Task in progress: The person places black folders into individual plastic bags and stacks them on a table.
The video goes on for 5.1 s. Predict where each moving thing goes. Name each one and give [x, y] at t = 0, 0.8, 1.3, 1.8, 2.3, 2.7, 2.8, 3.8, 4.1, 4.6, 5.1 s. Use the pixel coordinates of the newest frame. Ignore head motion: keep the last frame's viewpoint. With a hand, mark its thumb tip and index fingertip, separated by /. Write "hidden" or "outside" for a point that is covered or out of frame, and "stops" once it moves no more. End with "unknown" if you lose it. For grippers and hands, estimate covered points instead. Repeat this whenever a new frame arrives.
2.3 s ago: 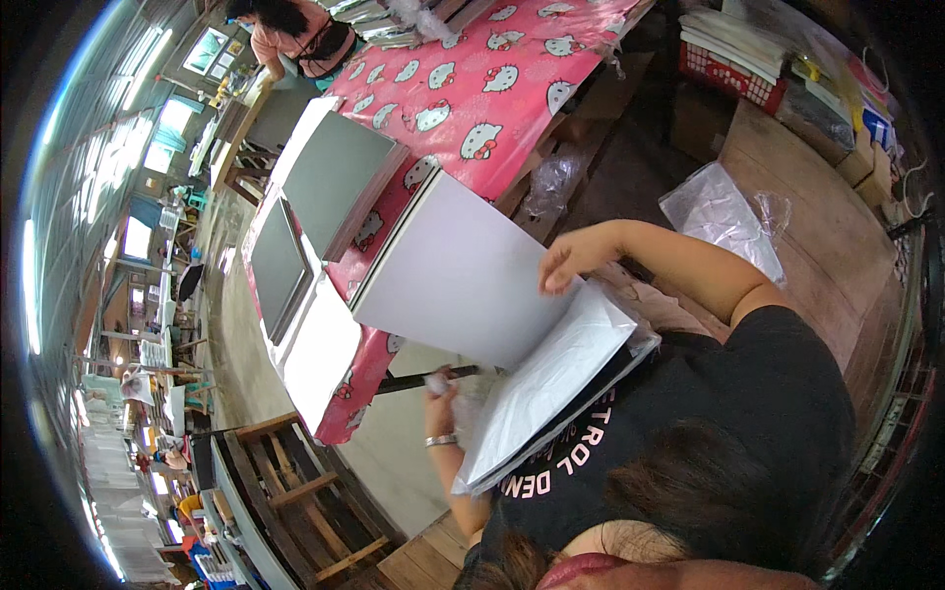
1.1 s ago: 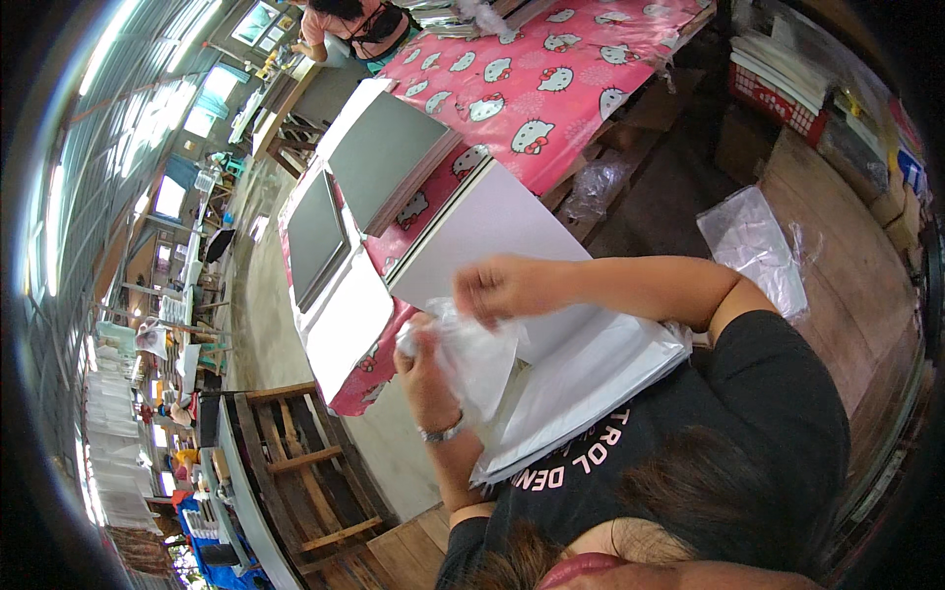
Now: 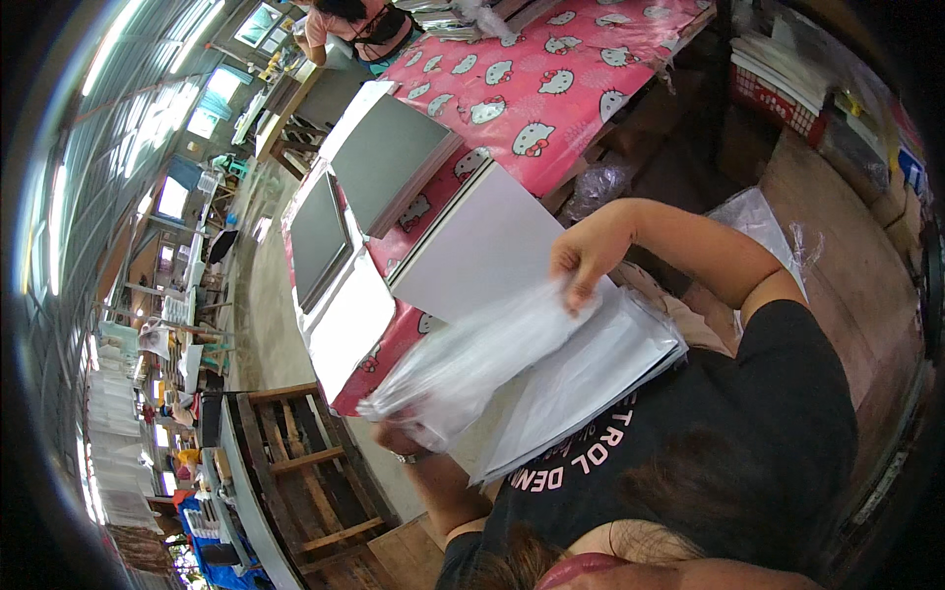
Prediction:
black and white folder: [487, 258] [506, 275] [535, 332] [560, 362] [584, 386] stops
clear plastic bag: [480, 351] [456, 250] [531, 329] [560, 362] [584, 386] stops
clear plastic bag: hidden hidden hidden hidden hidden hidden hidden [468, 308] [477, 352] [495, 355] [507, 390]
bunch of clear plastic bags: [436, 420] [470, 358] [460, 424] [493, 380] [438, 362] [448, 352] [443, 362] [475, 317] [488, 322] [475, 351] [477, 420]
left hand: [400, 419]/[416, 371] [402, 312]/[387, 294] [445, 394]/[452, 384] [504, 375]/[506, 371] [427, 358]/[384, 295] [397, 377]/[335, 319] [410, 372]/[345, 311] [428, 270]/[416, 268] [435, 275]/[425, 278] [414, 309]/[426, 307] [470, 403]/[479, 395]
right hand: [573, 312]/[585, 310] [513, 195]/[490, 174] [602, 258]/[587, 253] [616, 275]/[612, 275] [458, 280]/[421, 227] [461, 294]/[412, 225] [446, 355]/[395, 266] [441, 256]/[449, 246] [428, 241]/[443, 249] [464, 315]/[469, 322] [549, 284]/[554, 290]

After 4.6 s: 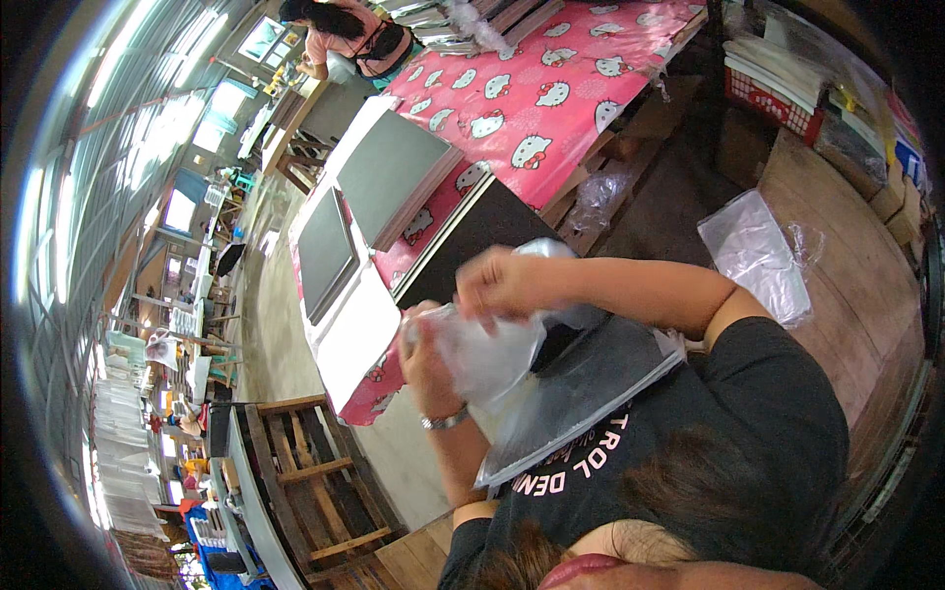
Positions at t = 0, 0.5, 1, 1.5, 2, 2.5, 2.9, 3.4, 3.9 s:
black and white folder: [487, 243] [487, 243] [487, 243] [487, 243] [509, 311] [523, 352] [570, 382] stops
clear plastic bag: [487, 347] [484, 401] [420, 470] [485, 268] [452, 323] [520, 358] [570, 382] stops
bunch of clear plastic bags: [480, 357] [481, 424] [540, 381] [498, 373] [501, 372] [504, 417] [489, 404] [459, 356] [466, 371]
left hand: [421, 315]/[432, 314] [475, 408]/[483, 400] [485, 415]/[490, 394] [392, 354]/[409, 339] [435, 357]/[412, 341] [481, 373]/[486, 369] [449, 380]/[445, 377] [438, 343]/[404, 307] [419, 341]/[410, 329]
right hand: [469, 321]/[473, 328] [551, 291]/[555, 297] [538, 218]/[529, 226] [534, 202]/[511, 182] [544, 224]/[526, 209] [609, 285]/[596, 281] [589, 274]/[587, 269] [456, 315]/[425, 280] [447, 322]/[445, 324]

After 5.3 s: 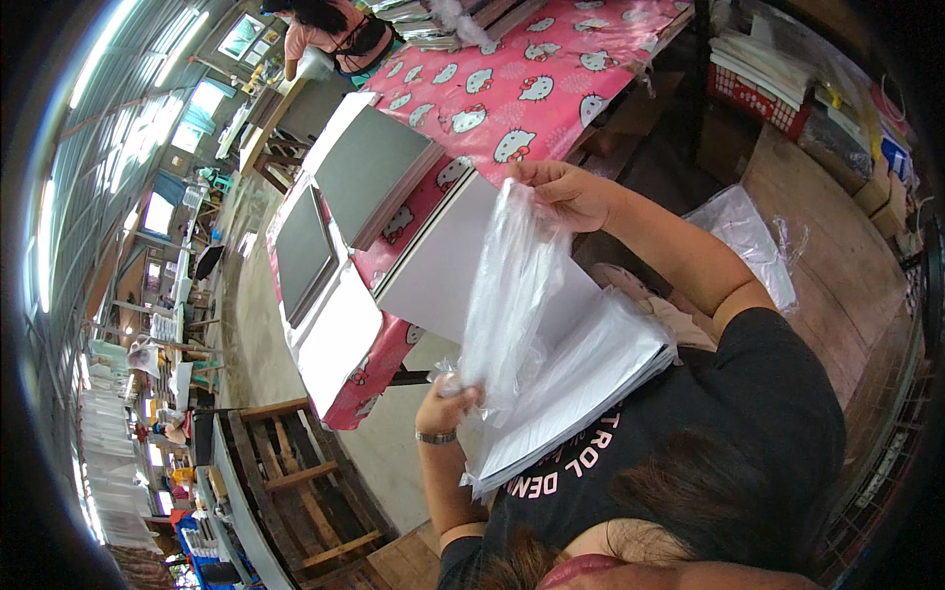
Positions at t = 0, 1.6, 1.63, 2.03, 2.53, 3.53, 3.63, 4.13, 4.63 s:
black and white folder: [465, 273] [499, 309] [513, 314] [567, 383] [579, 376] stops
clear plastic bag: [509, 295] [499, 309] [513, 314] [567, 383] [579, 376] stops
clear plastic bag: hidden hidden hidden hidden [483, 325] [495, 377] [529, 317] [467, 324] [474, 344]
bunch of clear plastic bags: [495, 391] [445, 413] [432, 410] [398, 412] [496, 340] [442, 351] [443, 359] [452, 396] [466, 407]
left hand: [470, 395]/[476, 386] [376, 413]/[372, 406] [365, 414]/[360, 407] [416, 372]/[400, 346] [464, 327]/[439, 294] [440, 423]/[436, 387] [472, 419]/[472, 387] [410, 400]/[405, 381] [384, 397]/[402, 379]
right hand: [527, 194]/[511, 189] [592, 279]/[585, 268] [590, 286]/[581, 275] [575, 341]/[562, 324] [482, 297]/[462, 271] [552, 302]/[560, 306] [522, 214]/[518, 238] [527, 256]/[532, 268] [537, 299]/[549, 308]

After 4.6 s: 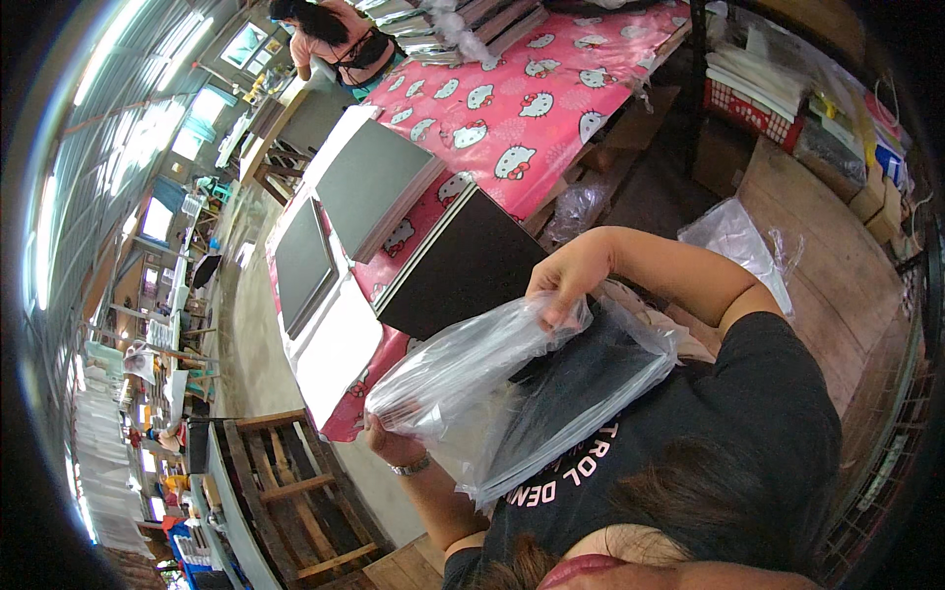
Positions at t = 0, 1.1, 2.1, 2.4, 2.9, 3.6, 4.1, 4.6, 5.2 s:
black and white folder: [465, 265] [515, 319] [563, 392] stops
clear plastic bag: [472, 358] [484, 312] [563, 392] stops
clear plastic bag: hidden hidden [477, 398] [467, 371] [476, 344] [472, 355] [480, 351] [465, 412] [494, 319]
left hand: [383, 411]/[402, 393] [416, 380]/[418, 388] [465, 369]/[467, 353] [457, 357]/[421, 318] [455, 332]/[416, 305] [454, 338]/[414, 312] [467, 328]/[439, 308] [384, 401]/[388, 382] [453, 410]/[464, 401]
right hand: [535, 313]/[546, 322] [524, 246]/[505, 236] [578, 366]/[566, 354] [476, 334]/[433, 284] [459, 300]/[464, 296] [462, 303]/[465, 302] [445, 289]/[452, 288] [571, 370]/[559, 378] [514, 242]/[516, 255]

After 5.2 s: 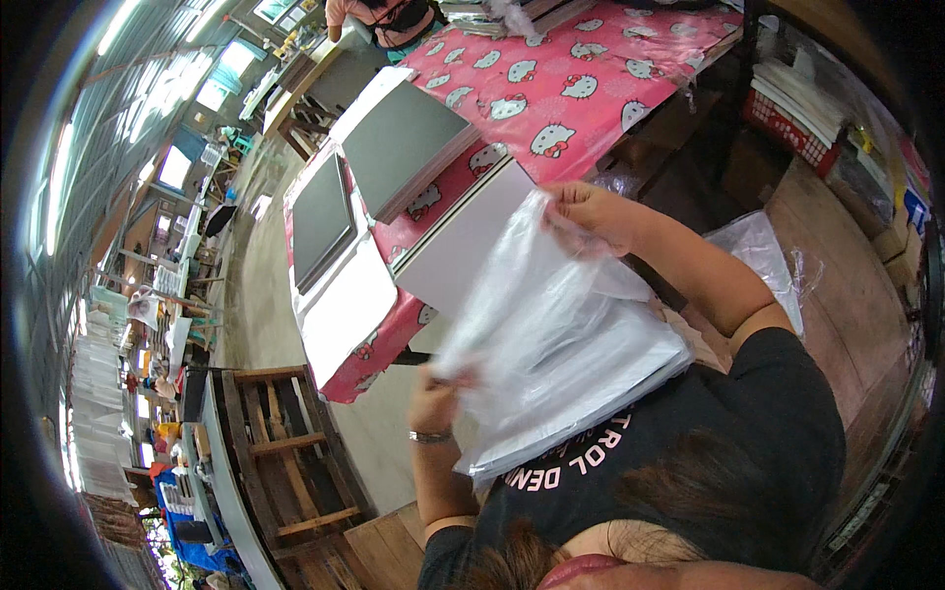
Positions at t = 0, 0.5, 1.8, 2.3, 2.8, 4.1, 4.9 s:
black and white folder: [472, 251] [472, 251] [574, 380] [588, 383] stops
clear plastic bag: [517, 295] [470, 266] [575, 380] [588, 383] stops
bunch of clear plastic bags: hidden hidden hidden hidden [327, 296] [504, 266] [511, 311]
left hand: [461, 384]/[472, 376] [387, 333]/[395, 314] [433, 344]/[428, 338] [364, 305]/[357, 304] [301, 314]/[301, 308] [459, 270]/[478, 258] [457, 272]/[453, 273]
right hand: [548, 220]/[547, 233] [550, 196]/[522, 176] [594, 297]/[589, 298] [556, 297]/[544, 291] [519, 295]/[489, 268] [452, 355]/[468, 338] [478, 248]/[488, 248]

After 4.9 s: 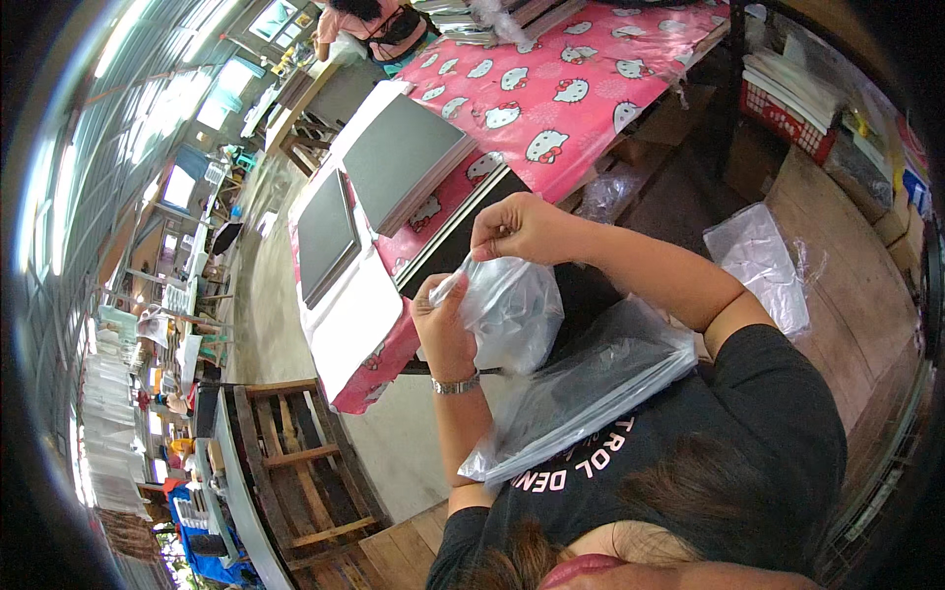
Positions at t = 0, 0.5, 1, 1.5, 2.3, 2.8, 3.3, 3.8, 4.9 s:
black and white folder: [546, 277] [546, 277] [546, 277] [546, 277] [546, 277] [519, 281] [529, 329] [544, 352] [568, 371]
clear plastic bag: [502, 302] [493, 292] [472, 382] [542, 281] [502, 305] [475, 266] [528, 328] [544, 352] [568, 371]
bunch of clear plastic bags: [512, 317] [507, 310] [434, 419] [499, 356] [472, 400] [492, 352] [482, 413] hidden [470, 321]
left hand: [457, 281]/[454, 282] [440, 274]/[444, 279] [379, 385]/[416, 372] [494, 397]/[499, 382] [410, 373]/[429, 352] [411, 318]/[389, 298] [460, 366]/[463, 372] [500, 386]/[499, 378] [424, 302]/[424, 294]
right hand: [476, 258]/[486, 257] [458, 251]/[454, 251] [558, 356]/[565, 355] [542, 203]/[540, 222] [557, 218]/[538, 220] [533, 210]/[509, 188] [608, 265]/[591, 259] [626, 287]/[623, 283] [491, 296]/[498, 283]

